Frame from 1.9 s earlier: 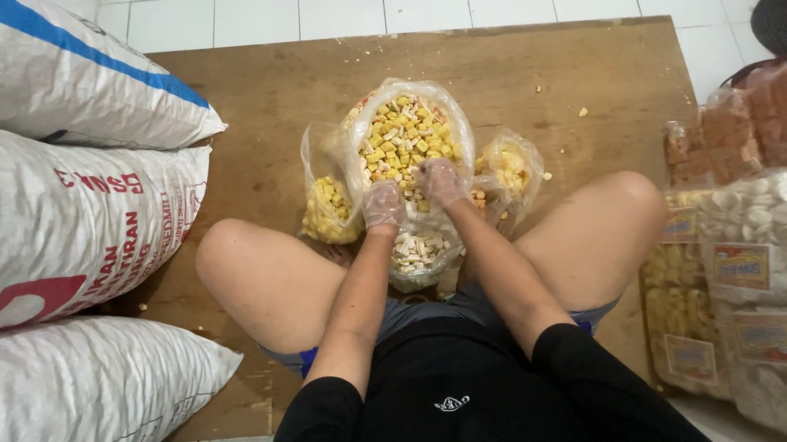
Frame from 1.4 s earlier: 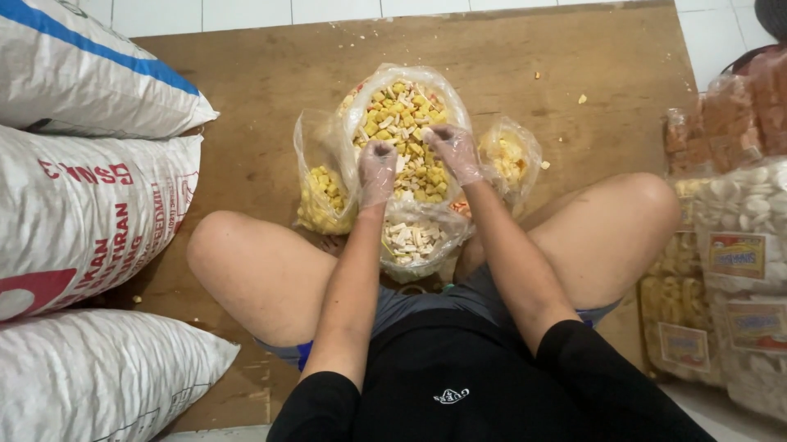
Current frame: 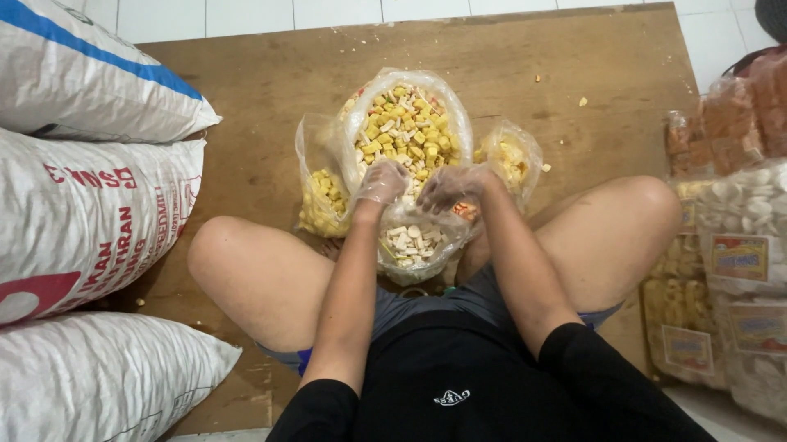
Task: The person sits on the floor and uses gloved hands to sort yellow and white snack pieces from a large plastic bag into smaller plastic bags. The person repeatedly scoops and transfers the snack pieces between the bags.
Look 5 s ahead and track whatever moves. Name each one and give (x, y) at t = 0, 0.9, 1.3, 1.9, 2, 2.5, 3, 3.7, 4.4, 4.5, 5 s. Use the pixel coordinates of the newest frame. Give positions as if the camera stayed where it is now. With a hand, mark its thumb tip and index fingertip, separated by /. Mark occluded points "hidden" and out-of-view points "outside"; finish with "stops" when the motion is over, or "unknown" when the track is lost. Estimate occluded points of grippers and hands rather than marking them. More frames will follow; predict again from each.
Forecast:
left hand: (404, 186)/(409, 185) (417, 182)/(411, 170) (414, 184)/(406, 182) (417, 182)/(416, 179) (419, 180)/(419, 178) (425, 228)/(421, 233) (400, 186)/(397, 191) (399, 185)/(396, 187) (410, 170)/(412, 168) (409, 152)/(405, 138) (421, 223)/(422, 217)
right hand: (423, 207)/(418, 206) (431, 172)/(440, 161) (428, 170)/(429, 161) (384, 141)/(379, 114) (399, 133)/(397, 110) (427, 158)/(424, 147) (438, 188)/(439, 188) (444, 199)/(441, 186) (423, 137)/(427, 125) (429, 132)/(432, 119) (423, 142)/(422, 133)

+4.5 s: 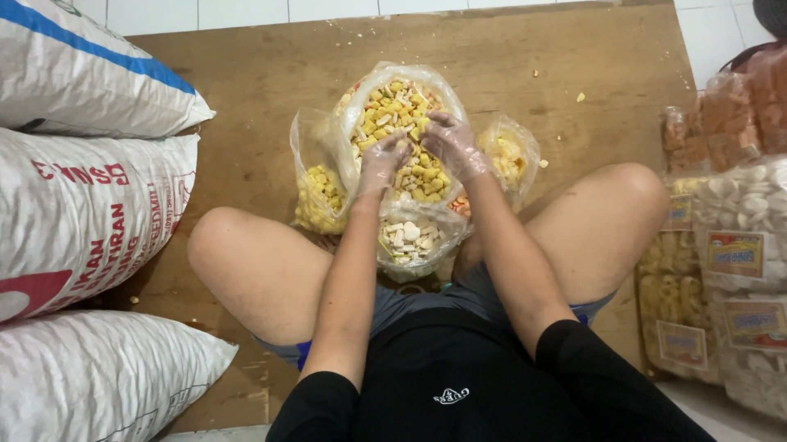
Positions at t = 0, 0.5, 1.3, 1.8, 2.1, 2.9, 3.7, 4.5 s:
yellow snack cube: hidden hidden hidden hidden hidden (423, 124) (406, 116) hidden
left hand: (404, 146)/(400, 132) (417, 218)/(419, 212) (396, 179)/(389, 178) (392, 178)/(391, 178) (395, 178)/(398, 178) (394, 129)/(396, 123) (351, 135)/(348, 132) (350, 127)/(352, 128)
right hand: (425, 126)/(428, 114) (419, 136)/(418, 127) (422, 196)/(422, 174) (423, 193)/(425, 182) (426, 188)/(428, 184) (427, 111)/(416, 104) (411, 115)/(412, 106) (391, 139)/(396, 131)

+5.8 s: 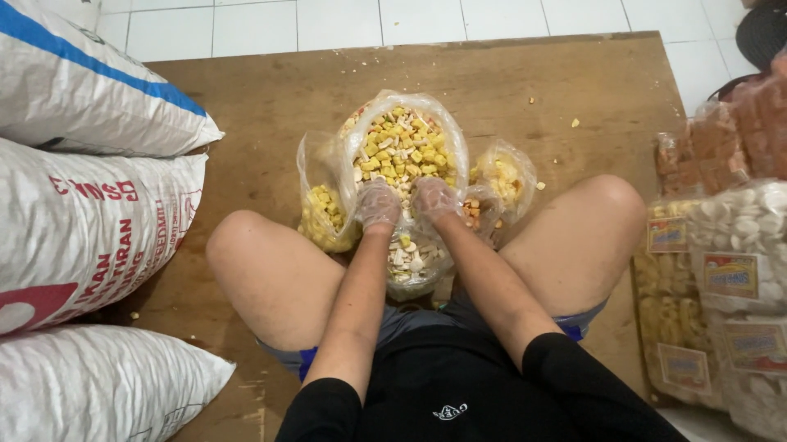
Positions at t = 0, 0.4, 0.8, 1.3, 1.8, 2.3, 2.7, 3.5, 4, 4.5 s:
yellow snack cube: hidden hidden hidden (421, 156) (436, 149) (474, 136) (451, 144) hidden hidden hidden
left hand: (387, 194)/(382, 193) (390, 195)/(391, 200) (396, 188)/(396, 187) (378, 155)/(394, 146) (427, 207)/(429, 194) (502, 210)/(493, 194) (447, 195)/(450, 184) (396, 182)/(397, 184) (396, 183)/(396, 187) (399, 198)/(397, 194)
right hand: (416, 201)/(418, 203) (413, 204)/(413, 201) (406, 204)/(408, 190) (429, 159)/(423, 145) (446, 147)/(441, 139) (487, 131)/(478, 123) (464, 150)/(454, 132) (345, 207)/(334, 172) (406, 235)/(398, 226) (412, 218)/(419, 220)

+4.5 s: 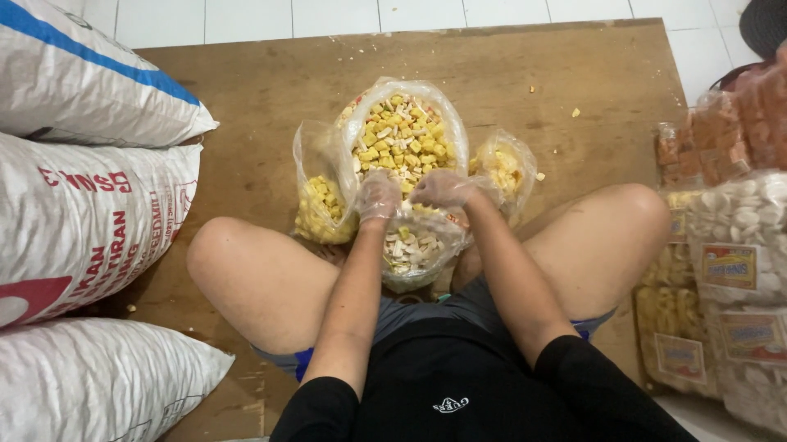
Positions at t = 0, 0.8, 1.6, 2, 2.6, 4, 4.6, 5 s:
left hand: (397, 184)/(396, 181) (391, 197)/(390, 202) (391, 155)/(390, 157) (379, 151)/(389, 147) (378, 150)/(389, 145) (372, 145)/(380, 137) stops
right hand: (411, 204)/(418, 206) (426, 197)/(435, 190) (437, 184)/(443, 185) (429, 194)/(423, 186) (431, 132)/(414, 135) (377, 170)/(383, 154) (381, 163)/(384, 145) (385, 159)/(386, 145)

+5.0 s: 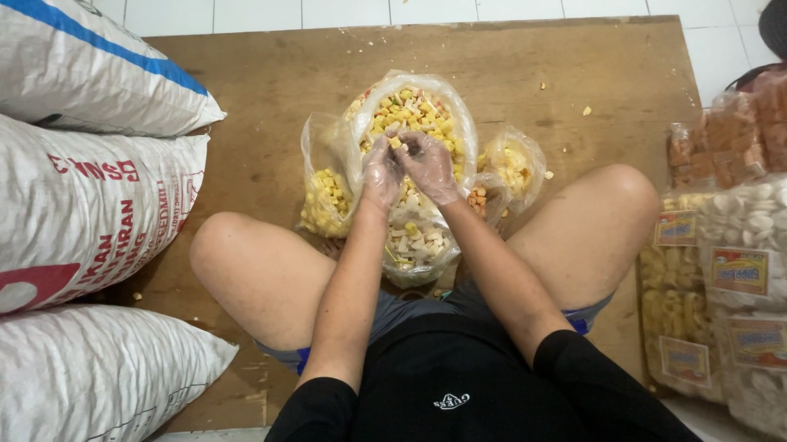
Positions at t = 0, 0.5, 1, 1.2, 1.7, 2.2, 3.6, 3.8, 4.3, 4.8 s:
left hand: (384, 136)/(392, 130) (375, 128)/(385, 124) (348, 118)/(353, 109) (331, 117)/(335, 105) (380, 128)/(382, 125) (441, 153)/(433, 146) (410, 159)/(405, 150) (406, 151)/(394, 133) (347, 129)/(348, 123) (335, 115)/(333, 114)
right hand: (393, 153)/(395, 138) (392, 150)/(400, 136) (376, 166)/(378, 151) (351, 174)/(349, 147) (395, 192)/(392, 185) (443, 147)/(444, 138) (416, 187)/(414, 185) (412, 183)/(411, 178) (394, 150)/(401, 141) (373, 160)/(369, 142)

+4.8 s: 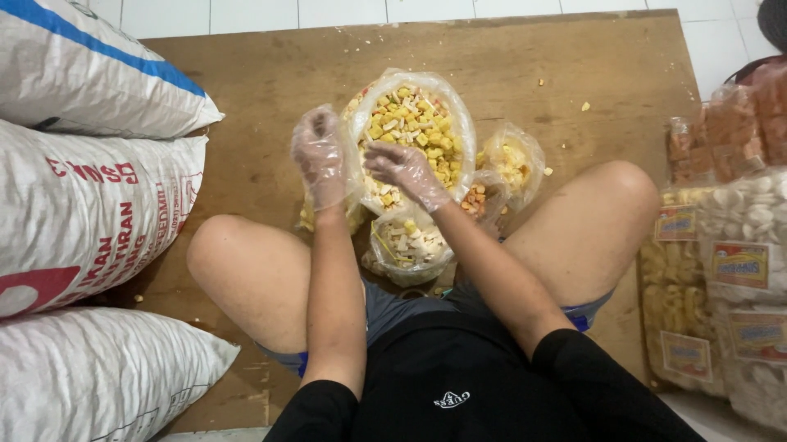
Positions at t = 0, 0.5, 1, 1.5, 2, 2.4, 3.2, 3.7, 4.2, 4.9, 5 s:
left hand: (334, 115)/(332, 114) (427, 161)/(425, 152) (400, 189)/(396, 195) (412, 168)/(412, 165) (386, 129)/(395, 120) (419, 172)/(425, 148) (418, 195)/(416, 190) (403, 194)/(398, 197) (401, 182)/(403, 185) (397, 151)/(401, 142) (396, 150)/(399, 142)
right hand: (373, 160)/(368, 141) (405, 182)/(410, 170) (421, 200)/(431, 189) (417, 182)/(419, 172) (438, 124)/(443, 115) (439, 124)/(443, 115) (384, 143)/(382, 130) (432, 168)/(442, 167) (434, 169)/(435, 160) (429, 167)/(439, 145) (429, 167)/(435, 151)

